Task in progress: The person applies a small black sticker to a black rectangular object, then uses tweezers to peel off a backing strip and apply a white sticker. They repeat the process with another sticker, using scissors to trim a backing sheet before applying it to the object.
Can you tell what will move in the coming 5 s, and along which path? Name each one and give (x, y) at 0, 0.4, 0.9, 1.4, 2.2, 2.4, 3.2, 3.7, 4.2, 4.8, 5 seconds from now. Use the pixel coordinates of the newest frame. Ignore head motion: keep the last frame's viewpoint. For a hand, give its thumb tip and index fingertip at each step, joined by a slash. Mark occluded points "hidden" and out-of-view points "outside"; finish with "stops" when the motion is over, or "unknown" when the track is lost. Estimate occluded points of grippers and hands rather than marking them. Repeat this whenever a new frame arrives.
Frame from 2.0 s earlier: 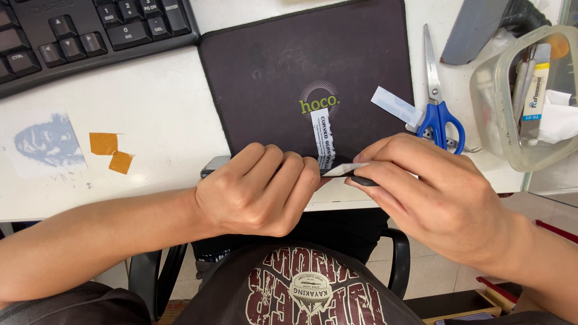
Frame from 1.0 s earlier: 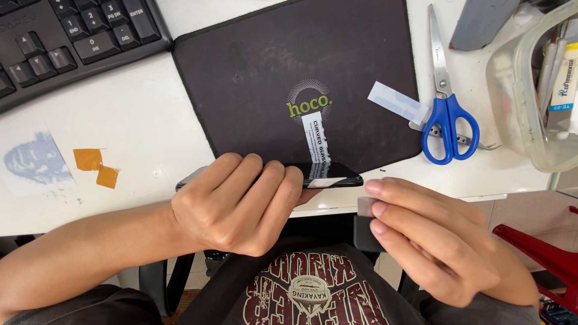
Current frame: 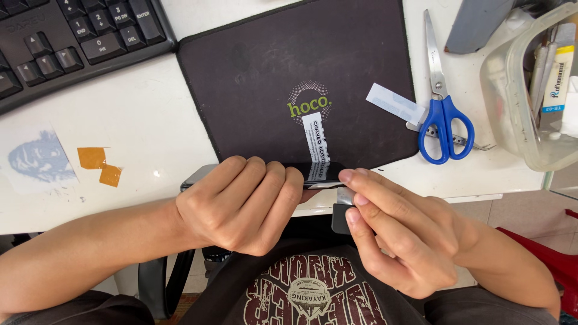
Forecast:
black pry tool with metal blade: (344, 214) (344, 214) (345, 210) (349, 194) (348, 186) (342, 187) (340, 191) hidden hidden (353, 180) (355, 173)
white card piece with small print: (324, 185) (325, 186) (325, 183) (329, 172) (330, 171) (327, 168) (330, 172) (329, 166) (328, 167) (329, 167) (329, 160)
right hand: (348, 202)/(359, 208) (349, 200)/(360, 207) (367, 215)/(363, 199) (373, 193)/(359, 181) (365, 188)/(359, 184) (367, 189)/(359, 186) (381, 198)/(383, 207) (386, 201)/(375, 199) (385, 206)/(368, 204) (408, 193)/(403, 148) (444, 127)/(462, 102)

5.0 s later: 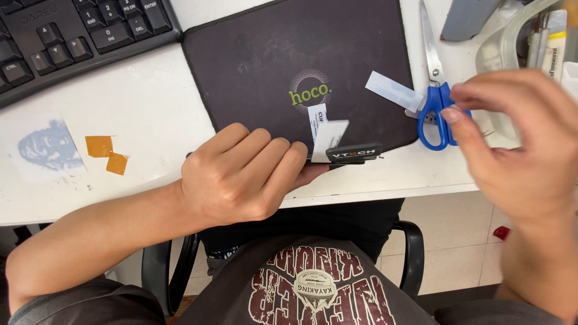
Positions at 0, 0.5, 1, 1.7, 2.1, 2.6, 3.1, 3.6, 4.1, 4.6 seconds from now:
black smartphone: (275, 159) (274, 159) (273, 155) (274, 153) (273, 152) (273, 153) (273, 153) (272, 154) (269, 153) (271, 147)
black pry tool with metal blade: (354, 153) (348, 155) (347, 153) (348, 148) (349, 147) (351, 149) (350, 149) (350, 151) (350, 164) (351, 169)
white strip printed SUPER: (394, 91) (388, 88) (385, 93) (394, 171) (385, 177) (384, 173) (381, 177) (370, 172) (438, 190) (383, 175)
white card piece with small print: (329, 140) (322, 143) (322, 145) (324, 139) (326, 139) (328, 141) (327, 141) (328, 144) (326, 158) (329, 165)
left hand: (320, 157)/(283, 149) (319, 155)/(283, 147) (315, 149)/(283, 139) (322, 145)/(283, 140) (318, 145)/(288, 137) (315, 142)/(287, 137) (313, 142)/(284, 137) (311, 143)/(284, 140) (311, 151)/(287, 145) (314, 168)/(305, 181)
right hand: (439, 109)/(454, 83) (386, 106)/(395, 85) (388, 103)/(396, 92) (373, 173)/(378, 160) (390, 194)/(384, 172) (369, 187)/(364, 166) (364, 197)/(364, 175) (350, 183)/(350, 172) (419, 207)/(436, 192) (367, 187)/(381, 173)

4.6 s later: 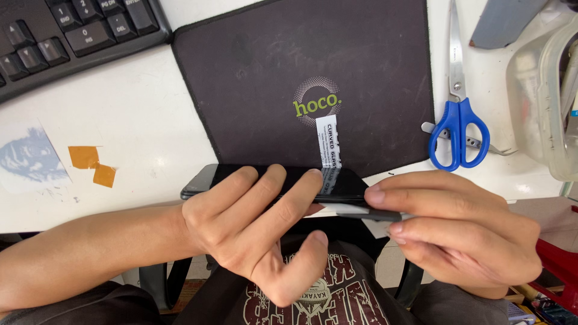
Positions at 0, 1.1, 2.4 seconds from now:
black smartphone: (275, 184) (282, 181) (288, 174)
black pry tool with metal blade: (370, 216) (375, 244) (368, 237)
white strip printed SUPER: (406, 219) (372, 227) (355, 214)
white card piece with small print: (343, 209) (339, 240) (343, 226)
left hand: (325, 207)/(316, 231) (339, 269)/(336, 237) (338, 241)/(347, 244)
right hand: (384, 220)/(403, 212) (388, 243)/(387, 225) (399, 256)/(380, 224)

